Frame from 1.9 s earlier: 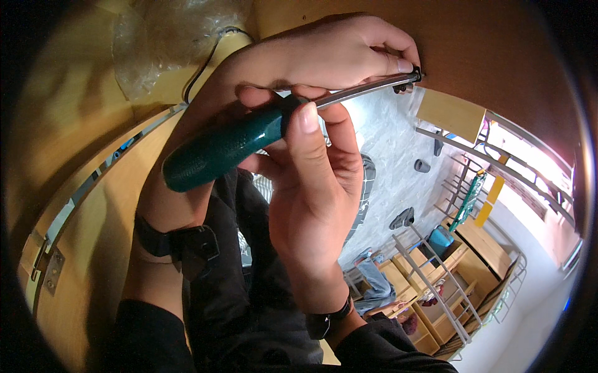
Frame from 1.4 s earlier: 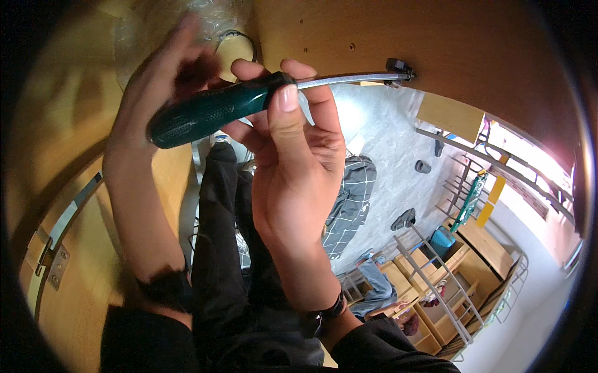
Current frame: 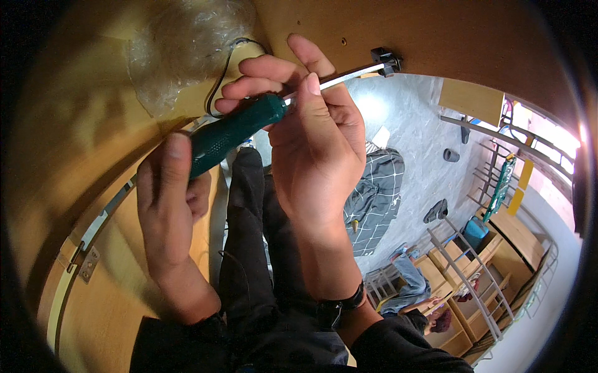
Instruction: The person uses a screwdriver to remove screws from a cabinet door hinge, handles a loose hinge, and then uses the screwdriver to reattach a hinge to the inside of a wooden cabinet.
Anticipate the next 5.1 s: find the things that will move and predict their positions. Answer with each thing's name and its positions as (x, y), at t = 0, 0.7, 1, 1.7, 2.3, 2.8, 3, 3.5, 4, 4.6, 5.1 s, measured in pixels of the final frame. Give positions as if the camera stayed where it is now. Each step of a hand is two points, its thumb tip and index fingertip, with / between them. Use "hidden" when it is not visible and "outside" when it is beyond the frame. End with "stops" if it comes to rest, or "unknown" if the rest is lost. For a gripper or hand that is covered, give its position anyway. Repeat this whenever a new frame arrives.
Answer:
green-handled screwdriver: (273, 107) (278, 103) (273, 100) (283, 111) (276, 112) (173, 157) (250, 189) (246, 189) (249, 184) (282, 154) (277, 186)
small brass screw: hidden hidden hidden hidden hidden hidden (197, 135) (210, 150) hidden hidden hidden
left hand: (213, 156)/(194, 132) (189, 132)/(196, 129) (173, 133)/(182, 138) (203, 144)/(194, 126) (180, 174)/(171, 111) (171, 135)/(188, 114) (178, 122)/(200, 104) (197, 132)/(222, 112) (211, 127)/(230, 112) (292, 108)/(294, 118) (367, 101)/(359, 106)
right hand: (319, 69)/(294, 35) (346, 65)/(314, 28) (350, 60)/(309, 26) (368, 69)/(316, 30) (361, 64)/(310, 34) (214, 117)/(183, 128) (245, 190)/(222, 201) (243, 195)/(247, 207) (245, 190)/(247, 201) (282, 157)/(273, 171) (319, 162)/(310, 157)

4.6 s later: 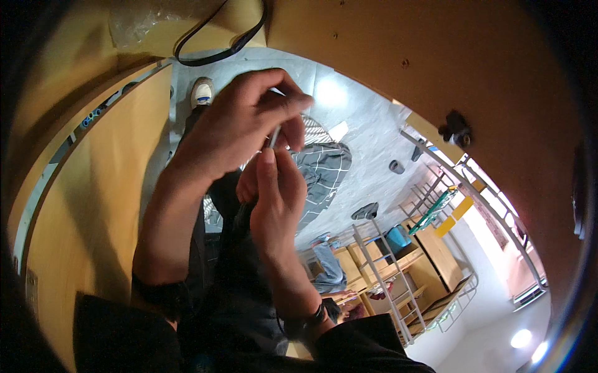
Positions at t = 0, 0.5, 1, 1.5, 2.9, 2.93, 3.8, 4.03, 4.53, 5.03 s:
green-handled screwdriver: (271, 147) (250, 178) (291, 170) (281, 160) (294, 118) (294, 117) (291, 170) (313, 174) (324, 182) (320, 212)
small brass screw: hidden hidden hidden hidden (386, 70) (384, 67) (445, 141) (448, 131) hidden hidden
left hand: (306, 99)/(300, 111) (402, 138)/(391, 138) (443, 168)/(445, 147) (421, 149)/(426, 129) (373, 63)/(374, 64) (377, 60)/(380, 64) (444, 132)/(432, 163) (441, 121)/(432, 153) (446, 137)/(437, 164) (448, 131)/(439, 158)
right hand: (271, 151)/(253, 163) (305, 164)/(295, 154) (304, 160)/(297, 150) (306, 163)/(302, 154) (303, 109)/(309, 95) (312, 115)/(319, 100) (253, 152)/(258, 143) (246, 147)/(270, 135) (308, 180)/(299, 173) (288, 202)/(273, 227)

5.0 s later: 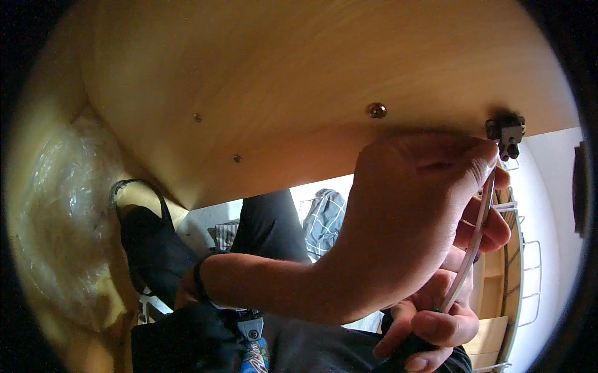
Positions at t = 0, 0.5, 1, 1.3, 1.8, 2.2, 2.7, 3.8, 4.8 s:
green-handled screwdriver: (443, 310) (446, 302) (427, 289) (390, 305) (426, 358) (365, 365) outside (429, 367) (352, 332)
left hand: (495, 141)/(505, 175) (487, 133)/(498, 171) (471, 133)/(479, 173) (375, 97)/(414, 185) unknown
right hand: (412, 334)/(432, 362) (397, 316)/(427, 335) (357, 330)/(384, 353) (352, 336)/(365, 368) (407, 310)/(482, 319) (384, 344)/(341, 360) (424, 371)/outside outside outside/(393, 372)

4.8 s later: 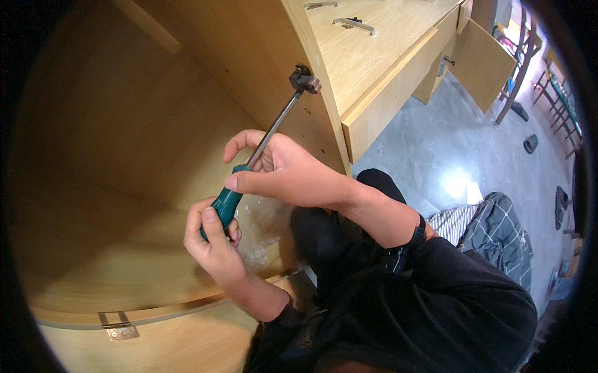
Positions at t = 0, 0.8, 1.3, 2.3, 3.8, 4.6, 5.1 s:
green-handled screwdriver: (245, 170) (232, 184) (236, 179) (242, 187) (228, 161) (224, 175) (226, 165)
left hand: (212, 209)/(217, 204) (218, 204)/(205, 190) (236, 201)/(223, 196) (254, 206)/(221, 209) (188, 204)/(177, 198) (233, 220)/(191, 211) (219, 216)/(187, 203)
right hand: (227, 183)/(233, 169) (228, 152)/(232, 168) (235, 142)/(239, 154) (238, 167)/(234, 179) (230, 135)/(218, 166) (208, 167)/(215, 168) (207, 174)/(210, 165)

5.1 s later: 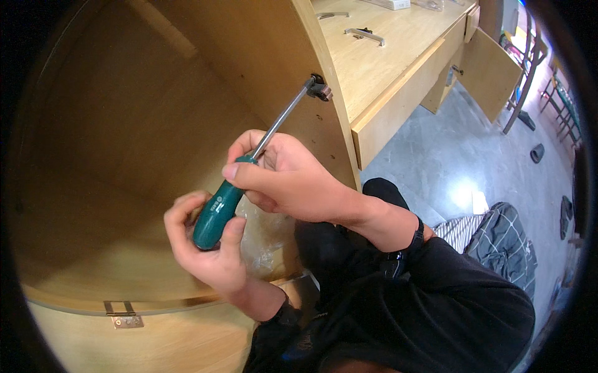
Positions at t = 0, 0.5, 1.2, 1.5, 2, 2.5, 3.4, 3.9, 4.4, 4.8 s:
green-handled screwdriver: (247, 163) (247, 156) (247, 167) (248, 166) (240, 161) (237, 153) (244, 154) (241, 154) (245, 152) (242, 160)
left hand: (238, 210)/(207, 197) (189, 202)/(201, 201) (197, 208)/(210, 212) (197, 207)/(210, 211) (204, 205)/(190, 200) (218, 194)/(188, 190) (216, 190)/(202, 184) (213, 181)/(206, 184) (220, 179)/(214, 184) (236, 189)/(213, 184)
right hand: (229, 169)/(231, 163) (243, 179)/(234, 153) (243, 167)/(242, 168) (244, 165)/(243, 165) (228, 171)/(226, 171) (211, 164)/(211, 168) (226, 149)/(227, 160) (227, 158)/(228, 157) (232, 164)/(233, 156) (224, 158)/(232, 158)

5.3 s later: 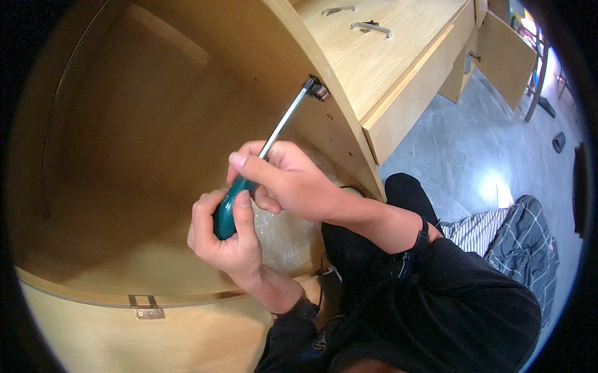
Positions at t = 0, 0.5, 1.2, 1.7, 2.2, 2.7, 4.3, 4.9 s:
green-handled screwdriver: (254, 168) (247, 157) (238, 166) (252, 186) (277, 184) (271, 177) (270, 178) (263, 174)
left hand: (243, 186)/(228, 192) (190, 166)/(222, 182) (216, 157)/(216, 166) (230, 186)/(237, 200) (253, 181)/(262, 195) (239, 183)/(248, 193) (239, 185)/(244, 192) (252, 185)/(242, 183)
right hand: (240, 157)/(238, 179) (234, 145)/(239, 169) (237, 141)/(243, 152) (242, 159)/(246, 179) (272, 143)/(269, 174) (269, 133)/(259, 165) (269, 139)/(260, 168) (269, 126)/(250, 153)

